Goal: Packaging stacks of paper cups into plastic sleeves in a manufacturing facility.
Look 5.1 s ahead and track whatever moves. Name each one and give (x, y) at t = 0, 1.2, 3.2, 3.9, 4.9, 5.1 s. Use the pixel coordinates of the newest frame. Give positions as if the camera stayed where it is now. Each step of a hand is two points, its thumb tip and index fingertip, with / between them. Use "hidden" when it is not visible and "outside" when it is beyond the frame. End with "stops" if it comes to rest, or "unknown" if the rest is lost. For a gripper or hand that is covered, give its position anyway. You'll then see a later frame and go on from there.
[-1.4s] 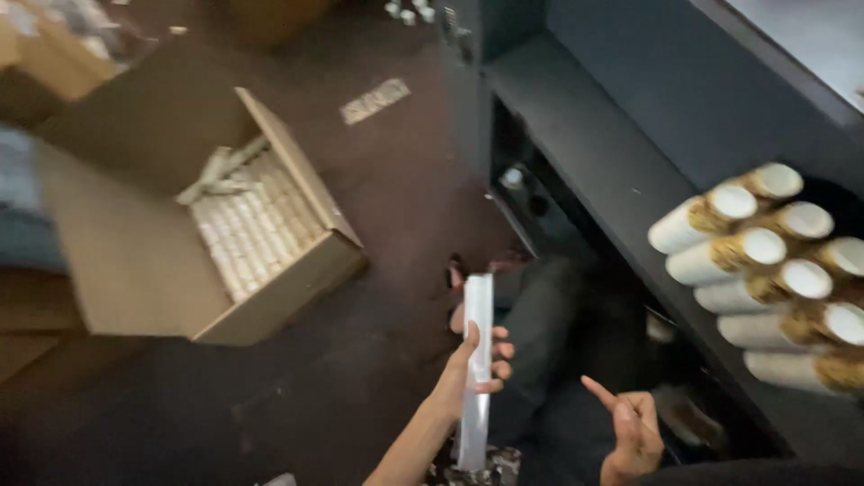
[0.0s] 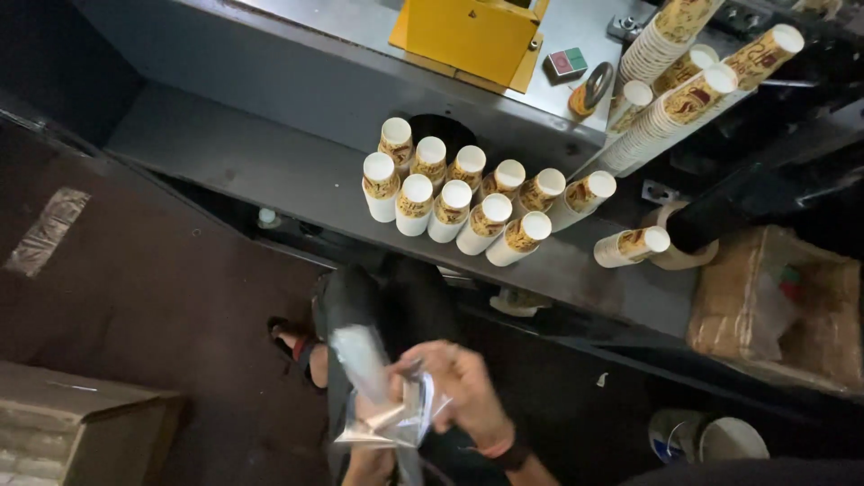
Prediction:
bundle of clear plastic sleeves: (378, 394) (445, 324) (199, 482) (395, 388) (385, 399) (382, 404)
short stack of paper cups: (581, 200) (581, 200) (572, 206) (509, 237) stops
clear plastic sleeve: (394, 416) (498, 368) hidden hidden hidden hidden
clear plastic sleeve: hidden hidden hidden hidden (400, 444) (344, 418)
left hand: (384, 379)/(397, 369) (486, 326)/(488, 316) outside/(247, 456) (401, 383)/(407, 382) (412, 379)/(417, 368) (413, 372)/(421, 366)
right hand: (437, 353)/(415, 358) (515, 310)/(515, 304) (550, 214)/(607, 182) (482, 324)/(510, 288) (429, 368)/(411, 369) (440, 353)/(429, 354)

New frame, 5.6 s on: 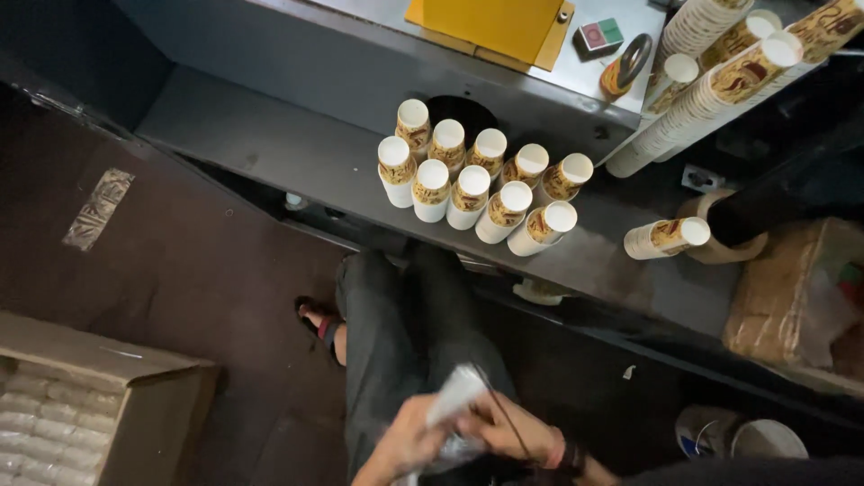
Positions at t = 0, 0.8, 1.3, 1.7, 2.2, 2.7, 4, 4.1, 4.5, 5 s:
bundle of clear plastic sleeves: (439, 418) (491, 330) (409, 408) (374, 421) (258, 480) (392, 396) (448, 420) (476, 457) (446, 288) (452, 369)
short stack of paper cups: (543, 228) (546, 269) (442, 447) (428, 436) hidden hidden hidden hidden hidden hidden
short stack of paper cups: (504, 212) (504, 212) (504, 212) (504, 212) (504, 212) (504, 212) (504, 212) (504, 212) (504, 212) (443, 392)
clear plastic sleeve: (456, 448) (552, 259) (446, 440) (422, 434) hidden hidden hidden hidden hidden hidden
clear plastic sleeve: hidden hidden hidden hidden hidden (426, 387) (428, 448) (466, 476) (502, 278) (437, 395)
left hand: (452, 420)/(460, 417) (507, 282)/(512, 286) (433, 417)/(434, 411) (393, 420)/(406, 390) (250, 439)/(244, 420) (414, 386)/(422, 382) (460, 447)/(462, 434) (465, 466)/(464, 459) (491, 265)/(490, 263) (479, 343)/(482, 342)
right hand: (456, 422)/(447, 420) (548, 262)/(554, 251) (461, 400)/(454, 403) (429, 382)/(417, 363) (453, 336)/(434, 334) (444, 363)/(448, 378) (456, 423)/(455, 432) (468, 474)/(468, 462) (538, 234)/(540, 230) (487, 348)/(476, 356)

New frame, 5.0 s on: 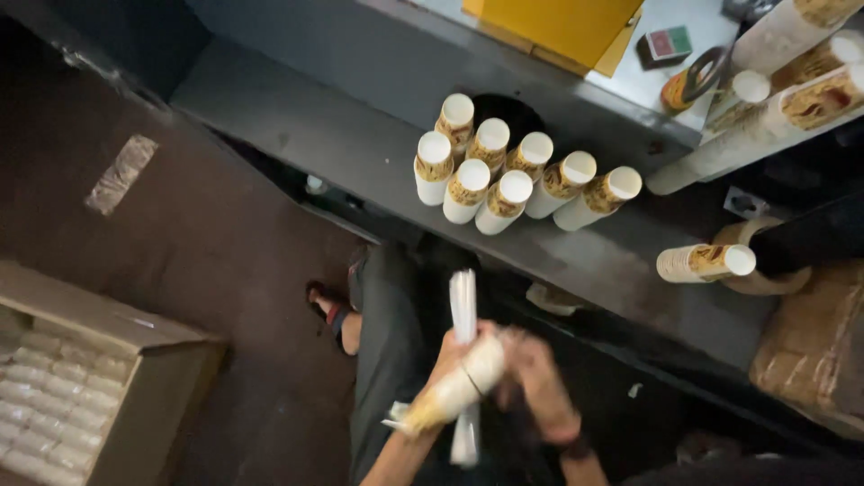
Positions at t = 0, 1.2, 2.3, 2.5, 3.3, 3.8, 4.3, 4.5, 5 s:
bundle of clear plastic sleeves: (464, 364) hidden (403, 351) (409, 356) stops
tall stack of paper cups: (759, 132) (759, 132) (766, 195) (676, 225) (630, 192) (659, 198) (683, 212) (698, 252) (577, 243)
left hand: (494, 341)/(497, 340) (303, 425)/(328, 408) (401, 313)/(422, 307) (410, 316)/(429, 311) stops
right hand: (504, 347)/(491, 354) (675, 265)/(748, 247) (679, 238)/(740, 206) (581, 268)/(619, 228) (520, 233)/(559, 180) (536, 231)/(588, 179) (569, 237)/(633, 193) (598, 273)/(662, 228) (543, 265)/(581, 239)

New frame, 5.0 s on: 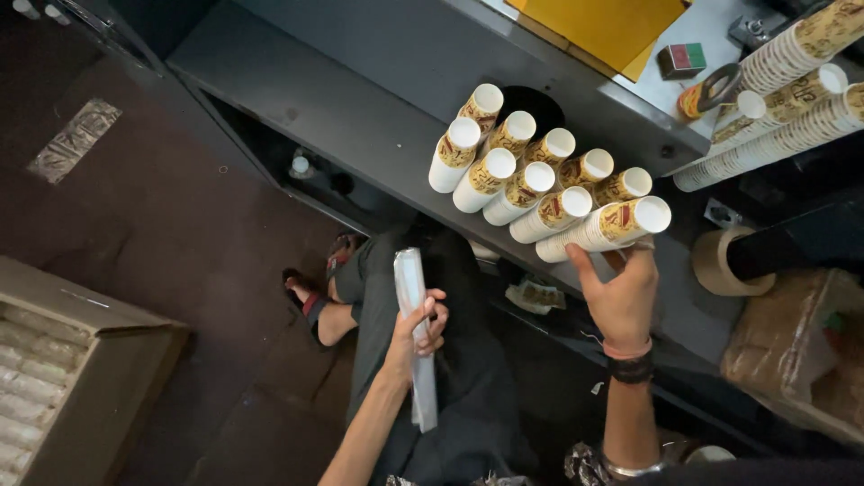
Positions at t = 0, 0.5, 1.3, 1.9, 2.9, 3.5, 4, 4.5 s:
tall stack of paper cups: (603, 229) (638, 216) (638, 226) (707, 244) (686, 233) stops
short stack of paper cups: hidden (569, 240) (569, 240) (569, 240) (606, 244) (624, 245) stops
small stack of paper cups: hidden hidden hidden hidden hidden (618, 273) (619, 270) (638, 240)
right hand: (571, 248)/(607, 227) (595, 240)/(635, 203) (594, 239)/(639, 197) (651, 254)/(720, 229) (588, 255)/(617, 238) (590, 282)/(626, 273) (589, 280)/(647, 255) (601, 250)/(642, 227)

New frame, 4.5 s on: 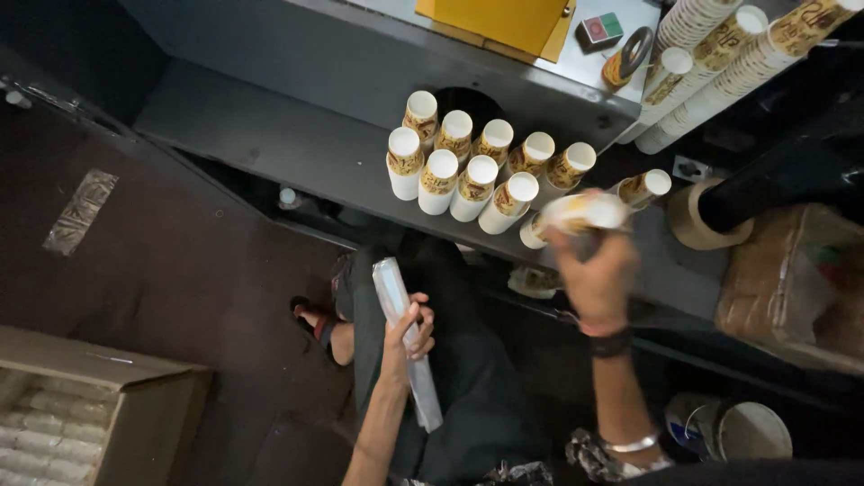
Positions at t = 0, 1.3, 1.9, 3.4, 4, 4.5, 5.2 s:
bundle of clear plastic sleeves: (408, 344) (400, 392) (396, 383) (490, 287) (445, 345) (381, 392) (344, 391)
short stack of paper cups: (539, 231) (539, 231) (539, 231) (538, 238) (406, 432) (417, 423) hidden
clear plastic sleeve: hidden (442, 373) (353, 389) (537, 228) (411, 427) (417, 414) hidden
left hand: (412, 306)/(425, 299) (422, 371)/(422, 379) (420, 367)/(422, 355) (507, 244)/(508, 245) (466, 351)/(462, 358) (406, 397)/(414, 379) (355, 375)/(344, 361)
right hand: (548, 230)/(586, 199) (449, 348)/(455, 353) (430, 354)/(418, 342) (557, 232)/(554, 215) (399, 407)/(394, 406) (422, 377)/(413, 357) (399, 391)/(392, 364)

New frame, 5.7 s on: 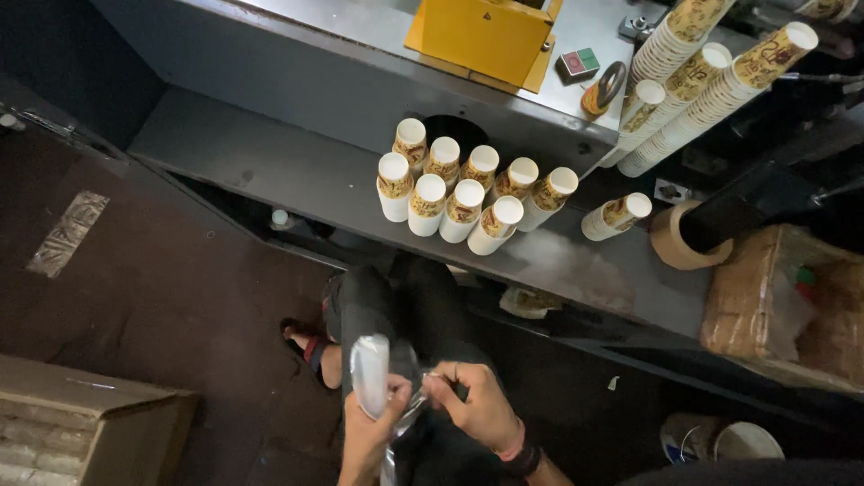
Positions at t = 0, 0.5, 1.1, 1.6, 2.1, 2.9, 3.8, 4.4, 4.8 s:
bundle of clear plastic sleeves: (375, 405) (388, 397) (378, 400) (437, 435) (433, 279) (386, 403) (388, 382) (389, 372) (387, 373)
short stack of paper cups: (495, 225) (495, 225) (495, 225) (495, 225) (495, 225) (409, 447) hidden hidden hidden
clear plastic sleeve: (409, 412) (424, 430) (417, 429) (447, 475) (497, 265) (411, 440) hidden hidden hidden
left hand: (404, 389)/(407, 389) (408, 381)/(418, 389) (396, 395)/(400, 397) (423, 447)/(432, 429) (478, 245)/(482, 243) (411, 412)/(415, 400) unknown
right hand: (425, 381)/(428, 394) (452, 370)/(441, 387) (441, 365)/(439, 393) (432, 467)/(425, 449) (527, 220)/(524, 215) (417, 418)/(421, 443) (817, 245)/(795, 250) unknown

